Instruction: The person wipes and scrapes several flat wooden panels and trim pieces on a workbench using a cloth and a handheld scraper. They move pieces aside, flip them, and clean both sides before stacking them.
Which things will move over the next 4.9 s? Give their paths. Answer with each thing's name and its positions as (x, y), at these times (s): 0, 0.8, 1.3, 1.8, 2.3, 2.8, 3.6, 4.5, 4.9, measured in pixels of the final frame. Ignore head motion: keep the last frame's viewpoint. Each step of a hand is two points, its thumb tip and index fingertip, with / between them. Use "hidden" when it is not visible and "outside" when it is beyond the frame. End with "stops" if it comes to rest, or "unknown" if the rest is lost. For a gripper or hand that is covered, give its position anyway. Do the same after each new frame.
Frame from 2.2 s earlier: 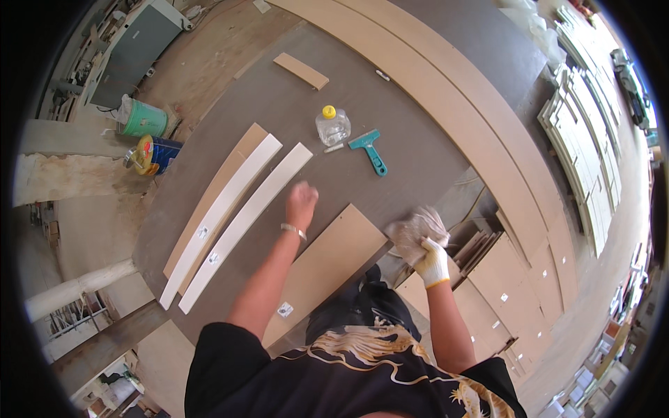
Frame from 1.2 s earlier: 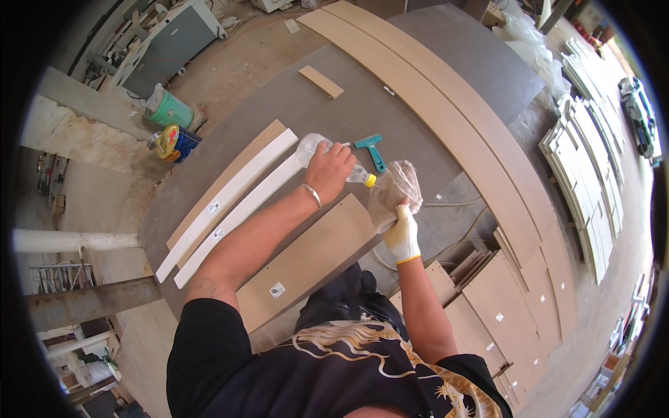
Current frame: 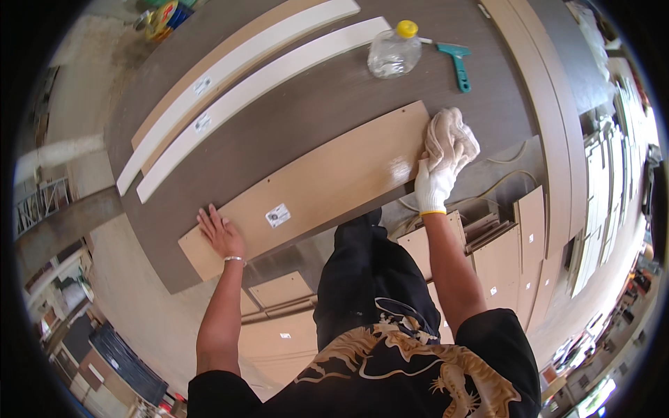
off-white wiping cloth: (450, 141) (417, 85) (302, 154) (347, 146) (214, 203) (184, 249) (218, 234) (293, 236) (250, 258)
tan wooden panel with label and holes: (308, 188) (293, 187) (294, 209) (268, 218) (261, 234) (261, 234) (261, 234) (288, 200) (307, 194)
left hand: (223, 220)/(209, 206) (235, 214)/(219, 201) (242, 223)/(223, 207) (247, 218)/(221, 206) (281, 233)/(268, 221) (292, 224)/(275, 210) (285, 226)/(271, 211) (218, 224)/(205, 207) (211, 232)/(203, 214)
right hand: (411, 164)/(421, 147) (403, 105)/(404, 81) (296, 179)/(281, 156) (344, 172)/(338, 145) (225, 225)/(215, 218) (207, 265)/(202, 264) (237, 229)/(231, 224) (303, 259)/(287, 250) (270, 273)/(258, 267)

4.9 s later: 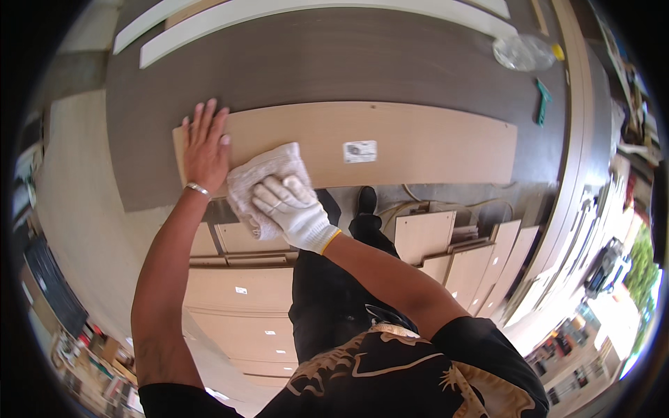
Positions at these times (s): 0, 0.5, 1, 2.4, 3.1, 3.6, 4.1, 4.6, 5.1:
off-white wiping cloth: (268, 186) (435, 159) (514, 149) (441, 232) (498, 156) (504, 131) (436, 168) (495, 129) (246, 109)
tan wooden panel with label and holes: (350, 143) (350, 143) (350, 143) (350, 103) (333, 130) stops
left hand: (223, 134)/(224, 106) (208, 133)/(208, 105) (202, 131)/(203, 104) (358, 80)/(341, 76) unknown
right hand: (289, 213)/(277, 201) (412, 186)/(419, 168) (498, 149)/(510, 140) (445, 242)/(449, 236) (470, 163)/(481, 148) (480, 134)/(493, 126) (422, 181)/(430, 162) (469, 134)/(481, 116) (246, 140)/(228, 129)

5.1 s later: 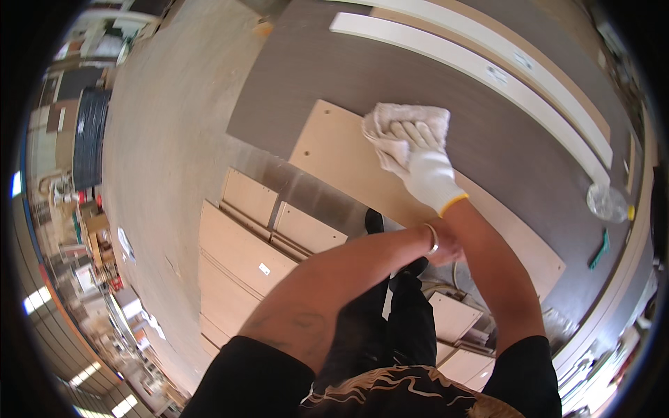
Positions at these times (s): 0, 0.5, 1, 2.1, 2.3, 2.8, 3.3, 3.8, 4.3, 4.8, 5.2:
off-white wiping cloth: (406, 131) (331, 100) (292, 177) (299, 172) (408, 162) (359, 193) (550, 300) (457, 322) (473, 288) (397, 312) (392, 306)
tan wooden panel with label and holes: (429, 193) (429, 193) (429, 193) (429, 193) (429, 193) (429, 193) (429, 193) (431, 193) (391, 270) (280, 312) (263, 324)
left hand: (449, 261)/(471, 250) (479, 249)/(494, 230) (493, 249)/(505, 226) (476, 203)/(499, 213) (460, 267)/(475, 250) (358, 139)/(364, 109) (365, 149)/(377, 117) (424, 227)/(446, 206) (355, 314)/(350, 308) (286, 331)/(288, 339) (261, 332)/(264, 337)
right hand: (390, 155)/(380, 135) (324, 132)/(314, 108) (311, 197)/(291, 188) (309, 203)/(296, 193) (433, 175)/(432, 174) (340, 221)/(340, 204) (535, 310)/(543, 300) (464, 330)/(468, 319) (475, 294)/(475, 282) (397, 318)/(399, 302) (391, 312)/(396, 299)

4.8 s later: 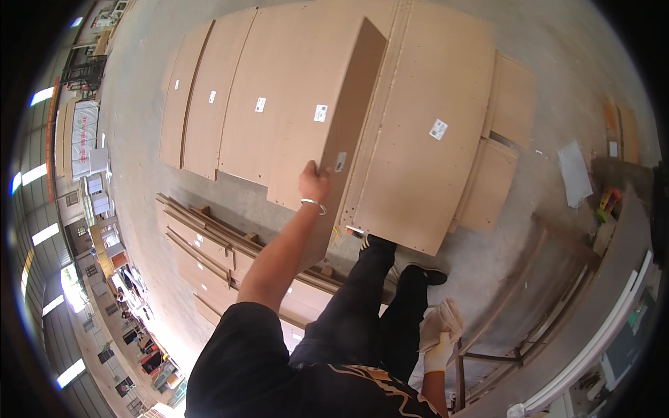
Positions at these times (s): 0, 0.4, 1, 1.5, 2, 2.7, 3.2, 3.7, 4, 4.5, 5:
off-white wiping cloth: (442, 323) (441, 312) (427, 305) (458, 356) (466, 370) (449, 406) (476, 415) (507, 384) (469, 406) (499, 383) (534, 358)
tan wooden panel with label and holes: (343, 141) (295, 110) (328, 116) hidden hidden hidden hidden hidden hidden hidden hidden
white trim strip with label: (593, 350) (593, 350) (593, 350) (593, 350) (571, 343) (524, 353) (522, 346) stops
left hand: (328, 168)/(316, 176) (282, 114)/(274, 120) (360, 219)/(362, 207) (559, 338)/(568, 344) (571, 335)/(579, 341) (534, 347)/(544, 350) (550, 339)/(558, 339) stops
right hand: (443, 330)/(449, 317) (442, 318)/(446, 311) (430, 322)/(427, 308) (455, 372)/(455, 351) (458, 387)/(465, 360) (454, 407)/(448, 399) (488, 401)/(491, 405) (509, 380)/(511, 384) (487, 389)/(487, 391) (502, 377)/(506, 383) (523, 360)/(528, 362)

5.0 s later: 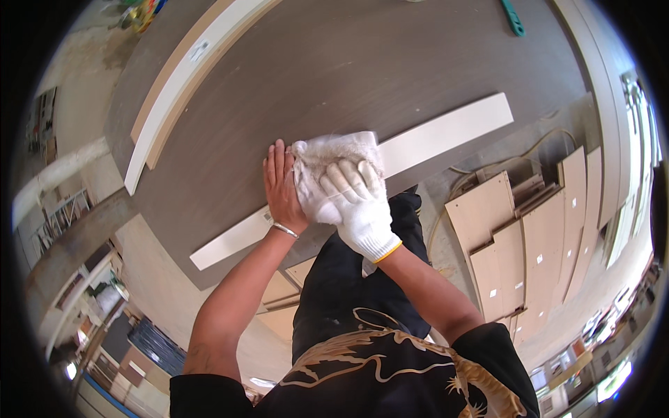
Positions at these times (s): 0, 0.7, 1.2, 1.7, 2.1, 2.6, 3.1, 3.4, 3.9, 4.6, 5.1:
off-white wiping cloth: (334, 172) (397, 111) (439, 105) (361, 165) (371, 181) (289, 147) (222, 259) (237, 250) (218, 247) (255, 262) (233, 250)
white trim strip with label: (350, 172) (364, 172) (374, 169) (374, 169) (374, 169) (374, 169) (374, 169) (374, 169) (374, 169) (356, 187) (333, 183)
left hand: (308, 177)/(290, 146) (228, 212)/(208, 200) (231, 216)/(212, 201) (228, 221)/(210, 202) (233, 221)/(213, 201) (421, 191)/(408, 154) (396, 131)/(375, 113) (415, 140)/(390, 112) (405, 156)/(382, 126) (408, 159)/(371, 128) (408, 160)/(379, 131)
right hand: (354, 191)/(348, 175) (390, 149)/(385, 121) (427, 111)/(430, 81) (364, 189)/(353, 166) (368, 206)/(358, 178) (335, 197)/(310, 176) (243, 262)/(230, 261) (253, 259)/(238, 259) (239, 256)/(227, 255) (273, 272)/(262, 270) (256, 268)/(241, 260)

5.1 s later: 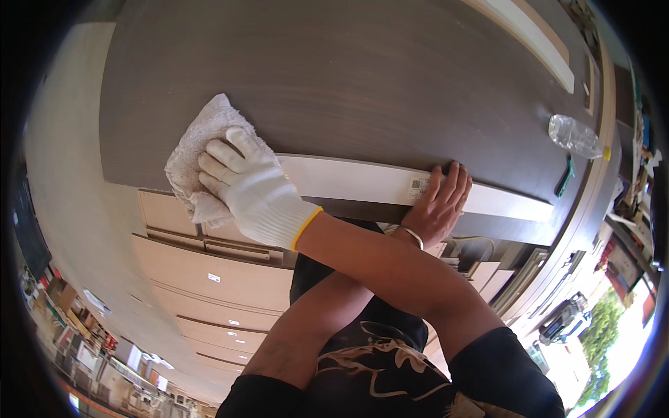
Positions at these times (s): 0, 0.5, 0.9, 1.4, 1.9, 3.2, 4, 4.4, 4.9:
off-white wiping cloth: (214, 159) (280, 146) (227, 218) (384, 262) (562, 175) (223, 176) (205, 174) (385, 204) (166, 215)
left hand: (461, 209)/(466, 176) (457, 209)/(466, 174) (454, 226)/(469, 198) (407, 283)/(414, 260) (406, 231)/(420, 199) (452, 214)/(463, 188) (456, 214)/(467, 190) (456, 221)/(468, 196) (441, 226)/(456, 199)
right hand: (232, 204)/(219, 181) (275, 191)/(268, 161) (251, 263)/(245, 253) (431, 273)/(409, 259) (575, 201)/(569, 173) (268, 209)/(251, 185) (250, 204)/(232, 184) (393, 231)/(377, 203) (171, 250)/(160, 238)

